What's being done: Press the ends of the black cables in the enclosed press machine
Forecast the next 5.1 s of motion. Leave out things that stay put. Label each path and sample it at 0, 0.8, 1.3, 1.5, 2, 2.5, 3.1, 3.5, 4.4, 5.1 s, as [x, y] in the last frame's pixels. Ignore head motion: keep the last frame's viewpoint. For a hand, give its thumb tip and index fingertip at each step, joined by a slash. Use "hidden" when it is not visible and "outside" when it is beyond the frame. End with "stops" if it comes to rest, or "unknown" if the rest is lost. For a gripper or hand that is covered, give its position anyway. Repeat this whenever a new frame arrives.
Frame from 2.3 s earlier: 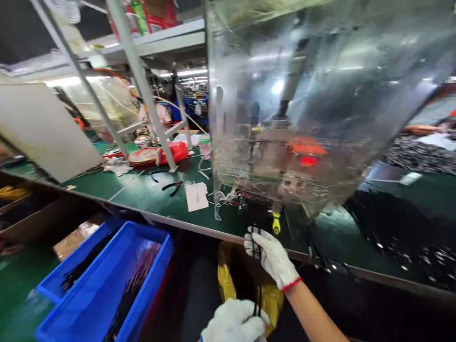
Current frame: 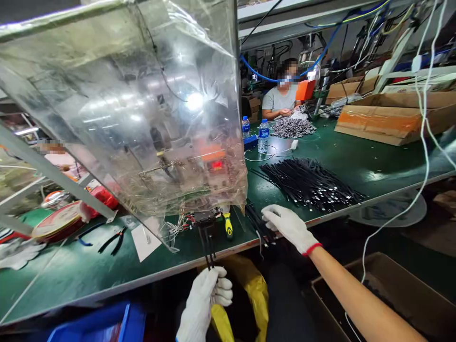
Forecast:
pair of black cables: [208, 249] [208, 251] [206, 250] [204, 252] [201, 256] [204, 278] [207, 311] [207, 307] [193, 312] [227, 320]
pair of black cables: hidden [251, 203] [275, 188] [252, 240] [219, 247] [218, 265] [214, 278] [211, 260] [208, 254] [210, 249]
right hand: [262, 212]/[262, 215] [247, 198]/[250, 201] [265, 173]/[263, 173] [237, 228]/[238, 227] [198, 254]/[205, 258] [204, 256]/[205, 251] [201, 243]/[200, 256] [200, 234]/[201, 244] [206, 239]/[205, 253] [226, 266]/[226, 274]

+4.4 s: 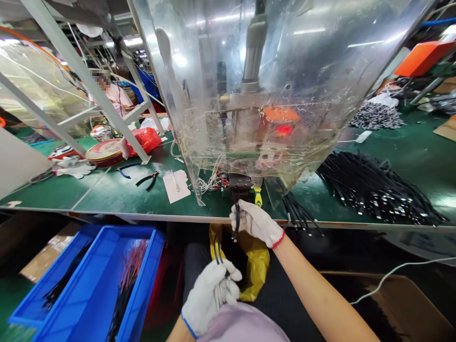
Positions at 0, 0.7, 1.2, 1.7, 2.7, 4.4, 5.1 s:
pair of black cables: [217, 255] [237, 270] [242, 264] [217, 268] [231, 263] hidden [218, 215]
left hand: [225, 266]/[230, 270] [235, 284]/[238, 299] [235, 286]/[233, 303] [219, 289]/[220, 289] [234, 283]/[227, 294] unknown
right hand: [238, 204]/[236, 215] [243, 232]/[242, 238] unknown

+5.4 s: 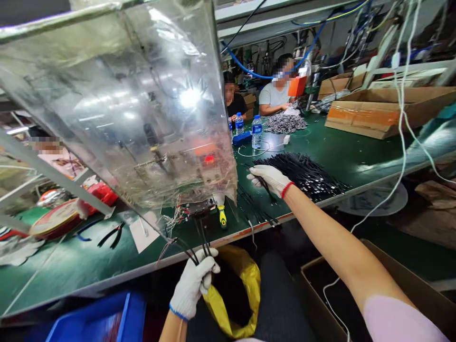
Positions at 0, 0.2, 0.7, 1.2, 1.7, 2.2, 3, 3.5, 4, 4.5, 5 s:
pair of black cables: [184, 249] [183, 252] [186, 304] [184, 290] [179, 296] [178, 300] [159, 338] outside outside [152, 341] [160, 312]
pair of black cables: [204, 237] [203, 239] [212, 312] [197, 280] [193, 290] [193, 290] [179, 320] [170, 321] [172, 318] [172, 315] [178, 293]
pair of black cables: [265, 185] [267, 186] [213, 273] [208, 249] [207, 242] [209, 255] [192, 269] [177, 281] [179, 279] [180, 283] [210, 273]
yellow-handled screwdriver: [222, 218] [222, 218] [222, 218] [222, 218] [222, 218] [222, 218] [222, 213] [233, 213] [221, 197] [221, 216] [222, 212]
left hand: [215, 256]/[216, 254] [211, 254]/[216, 254] [211, 323]/[217, 339] [198, 279]/[204, 276] [191, 282]/[196, 278] [191, 286]/[197, 282] [179, 325]/[189, 321] [165, 340]/[181, 331] [167, 334]/[181, 326] [169, 336]/[181, 331] unknown
right hand: [249, 170]/[250, 172] [259, 187]/[259, 182] [204, 264]/[206, 260] [196, 229]/[194, 232] [196, 224]/[194, 235] [198, 231]/[196, 244] [216, 220]/[221, 210] [226, 224]/[233, 210] [205, 205]/[213, 196] [212, 230]/[219, 229] [189, 241]/[189, 238]

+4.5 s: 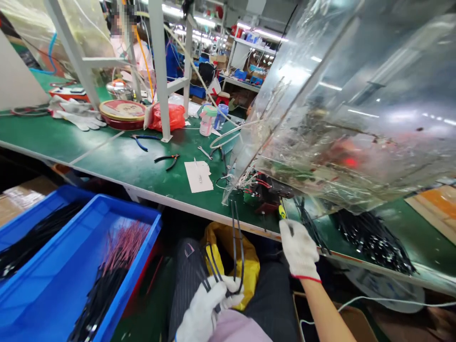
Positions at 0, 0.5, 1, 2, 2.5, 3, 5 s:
pair of black cables: [201, 275] [223, 260] [247, 245] [232, 258] [218, 284] [223, 290] hidden
pair of black cables: [213, 263] [235, 254] [260, 243] [243, 252] [242, 281] [244, 279] hidden
pair of black cables: [238, 247] [267, 258] [274, 237] [264, 230] [253, 225] stops
right hand: [277, 222]/[277, 223] [272, 221]/[264, 216] [273, 216]/[270, 227] [272, 217]/[268, 229] [250, 256]/[245, 260] [254, 260]/[251, 265] unknown

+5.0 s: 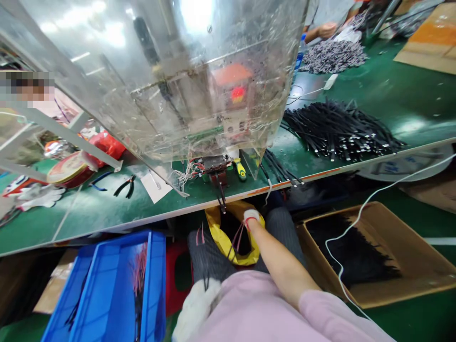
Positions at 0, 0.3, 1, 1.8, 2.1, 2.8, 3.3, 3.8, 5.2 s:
pair of black cables: hidden [187, 242] [202, 205] [208, 249] [203, 248] [198, 238] [192, 242] [199, 251] [175, 283]
pair of black cables: hidden [191, 239] [205, 206] [212, 246] [206, 245] [201, 235] [196, 239] [204, 248] [179, 280]
pair of black cables: [221, 197] [221, 197] [213, 194] [226, 248] [217, 239] [213, 230] [206, 234] [226, 245] [184, 270]
pair of black cables: hidden hidden [259, 157] [250, 200] [229, 220] [225, 201] [224, 204] [221, 195] [221, 195]

